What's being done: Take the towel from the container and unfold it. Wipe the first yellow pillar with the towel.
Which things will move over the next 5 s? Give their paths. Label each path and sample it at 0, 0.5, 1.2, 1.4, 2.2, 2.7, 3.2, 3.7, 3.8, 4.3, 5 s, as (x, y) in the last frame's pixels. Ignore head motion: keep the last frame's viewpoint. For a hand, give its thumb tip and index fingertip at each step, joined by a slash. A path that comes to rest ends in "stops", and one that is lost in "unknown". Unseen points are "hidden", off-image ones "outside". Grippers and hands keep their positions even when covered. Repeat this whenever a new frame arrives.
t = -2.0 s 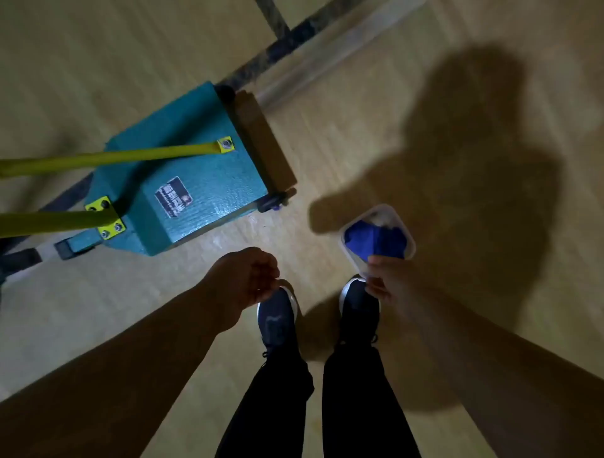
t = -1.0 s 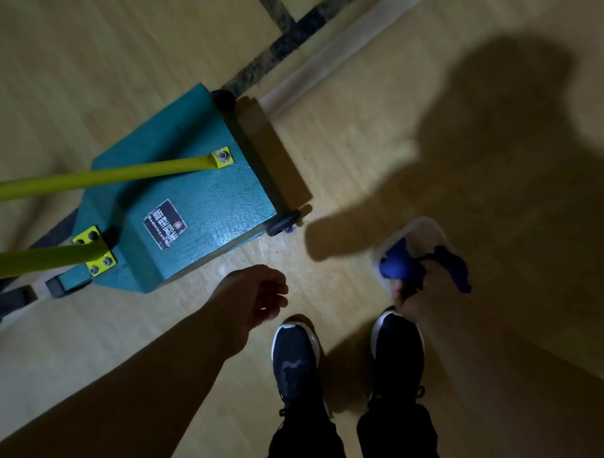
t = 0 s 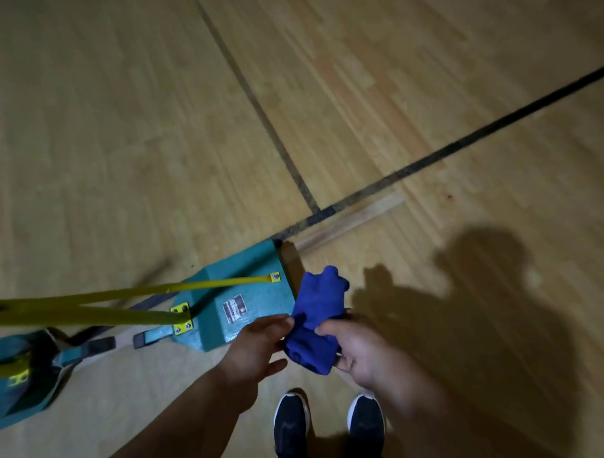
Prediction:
blue towel: (317, 319) (216, 302) hidden hidden hidden hidden hidden hidden hidden hidden hidden
left hand: (291, 319)/(294, 320) (166, 305)/(183, 300) unknown
right hand: (314, 333)/(318, 317) (226, 325)/(212, 276) unknown

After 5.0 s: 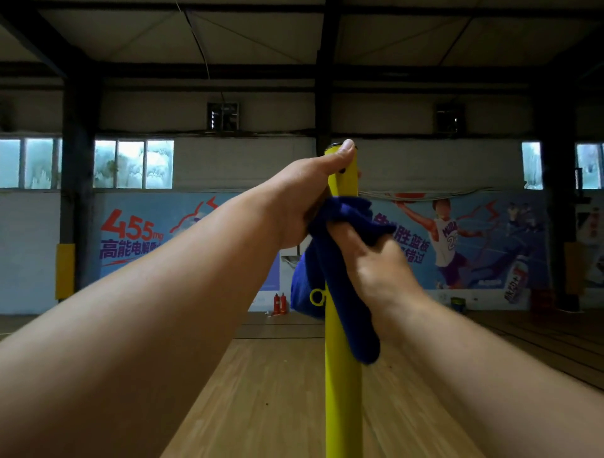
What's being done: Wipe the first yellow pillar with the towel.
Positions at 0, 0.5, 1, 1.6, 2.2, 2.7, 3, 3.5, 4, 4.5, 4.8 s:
blue towel: (336, 260) (334, 297) (337, 377) (337, 323) (338, 351) (335, 362) (337, 419) (340, 446) (338, 417) outside (343, 405)
left hand: (355, 146)/(362, 181) (355, 147)/(360, 178) (365, 209)/(359, 223) (360, 209)/(358, 227) (362, 208)/(356, 224) (361, 210)/(355, 224) (365, 226)/(357, 230) (369, 280)/(361, 280) (367, 279)/(360, 282) (366, 280)/(362, 279) (365, 279)/(362, 277)
right hand: (324, 218)/(324, 232) (319, 266)/(323, 277) (313, 371)/(324, 350) (317, 300)/(320, 286) (318, 326)/(323, 311) (322, 342)/(324, 326) (317, 410)/(327, 387) (317, 435)/(329, 405) (320, 408)/(325, 378) (316, 456)/(334, 437) (326, 390)/(328, 378)

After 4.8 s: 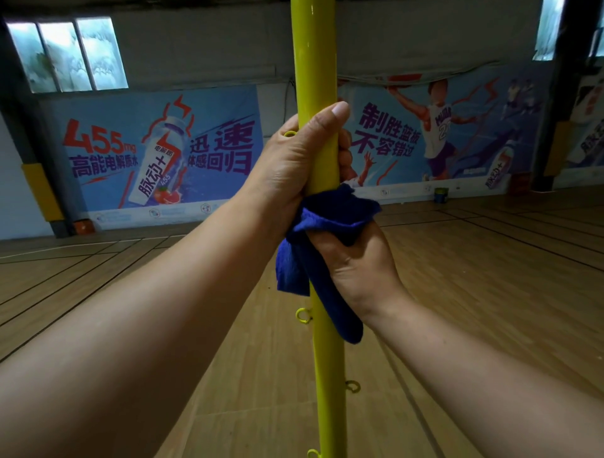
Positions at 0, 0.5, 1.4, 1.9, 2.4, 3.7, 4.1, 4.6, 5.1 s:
blue towel: (321, 241) (322, 307) (325, 295) (328, 337) (327, 311) (360, 326) (360, 402) (355, 372) (351, 438)
left hand: (344, 119)/(342, 121) (341, 121)/(341, 123) (351, 198)/(343, 184) (351, 199)/(345, 184) (349, 199)/(344, 180) (358, 277)/(361, 265) (359, 290)/(354, 280) (360, 320)/(355, 321) (345, 329)/(347, 324)
right hand: (303, 229)/(305, 220) (301, 306)/(314, 294) (307, 282)/(310, 262) (302, 339)/(309, 314) (306, 311)/(317, 290) (348, 311)/(342, 311) (341, 411)/(331, 391) (339, 371)/(335, 366) (336, 446)/(336, 432)

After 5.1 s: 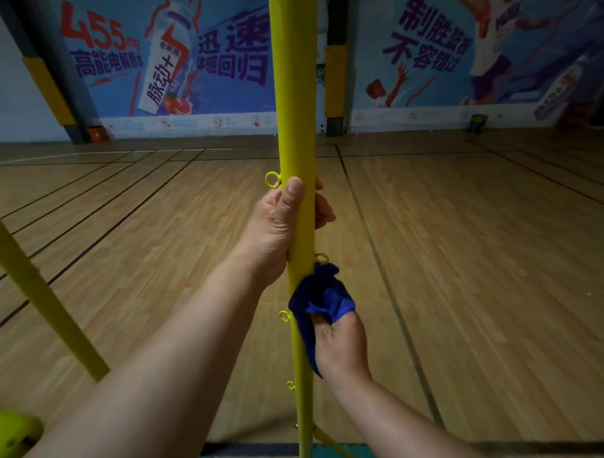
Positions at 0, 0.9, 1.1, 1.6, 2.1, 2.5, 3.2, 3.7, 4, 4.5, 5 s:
blue towel: (319, 302) (317, 312) (318, 318) (318, 291) (312, 332) (314, 304) (308, 341) (313, 329) (309, 342) (306, 349) (312, 343)
left hand: (311, 185)/(321, 194) (312, 234)/(321, 241) (310, 234)/(320, 243) (312, 237)/(322, 246) (303, 238)/(322, 247) (300, 245)/(321, 249) (300, 244)/(320, 250) (313, 291)/(320, 287) (316, 290)/(319, 290) (312, 293)/(319, 297) (312, 295)/(318, 294)
right hand: (305, 308)/(306, 296) (308, 322)/(306, 311) (318, 329)/(312, 332) (300, 285)/(301, 276) (296, 343)/(300, 335) (289, 306)/(297, 291) (292, 348)/(296, 333) (290, 322)/(306, 305) (287, 341)/(294, 329) (283, 352)/(295, 339) (288, 343)/(307, 323)

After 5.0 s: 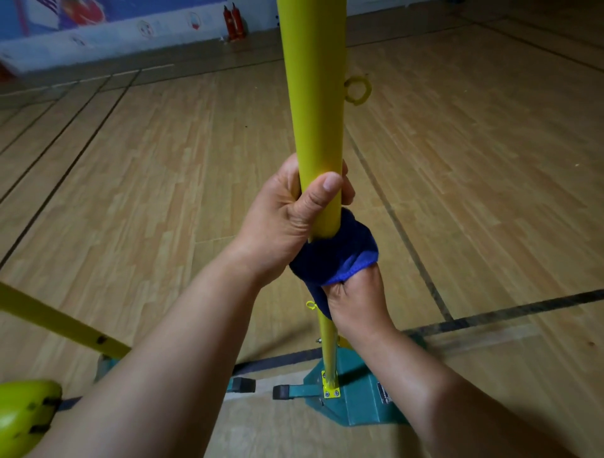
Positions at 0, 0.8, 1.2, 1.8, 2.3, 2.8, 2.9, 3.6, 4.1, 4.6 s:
blue towel: (334, 255) (341, 270) (332, 269) (324, 270) (326, 291) (325, 293) (323, 280) (324, 291) (324, 268) (326, 309)
left hand: (343, 173)/(344, 178) (350, 235)/(343, 229) (347, 240)/(343, 226) (338, 221)/(344, 210) (340, 223)/(344, 214) (342, 225)/(347, 232) (341, 222)/(340, 216) (332, 215)/(328, 192) (342, 231)/(332, 211) (344, 258)/(333, 251)
right hand: (303, 261)/(322, 231) (317, 278)/(323, 256) (309, 278)/(310, 257) (307, 254)/(308, 241) (305, 279)/(312, 284) (310, 278)/(312, 274) (303, 267)/(306, 255) (304, 282)/(312, 282) (303, 264)/(316, 241) (306, 305)/(314, 303)

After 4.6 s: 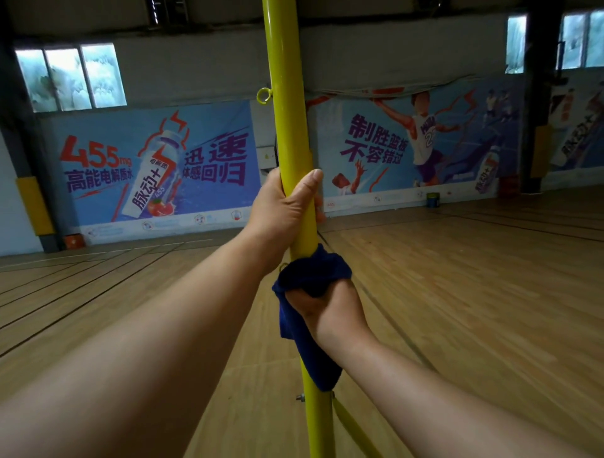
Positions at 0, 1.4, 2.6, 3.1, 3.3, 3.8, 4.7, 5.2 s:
blue towel: (308, 302) (312, 326) (312, 324) (312, 343) (314, 324) (320, 349) (320, 347) (329, 414)
left hand: (317, 169)/(308, 175) (318, 173)/(307, 173) (319, 171)/(305, 170) (319, 174)/(309, 178) (318, 194)/(315, 197) (309, 262)/(322, 267) (302, 269)/(329, 275) (303, 357)/(319, 337)
right hand: (281, 292)/(291, 289) (296, 311)/(300, 308) (287, 307)/(304, 301) (299, 312)/(306, 309) (312, 291)/(309, 288) (298, 335)/(305, 323) (299, 346)/(310, 329) (312, 403)/(319, 402)

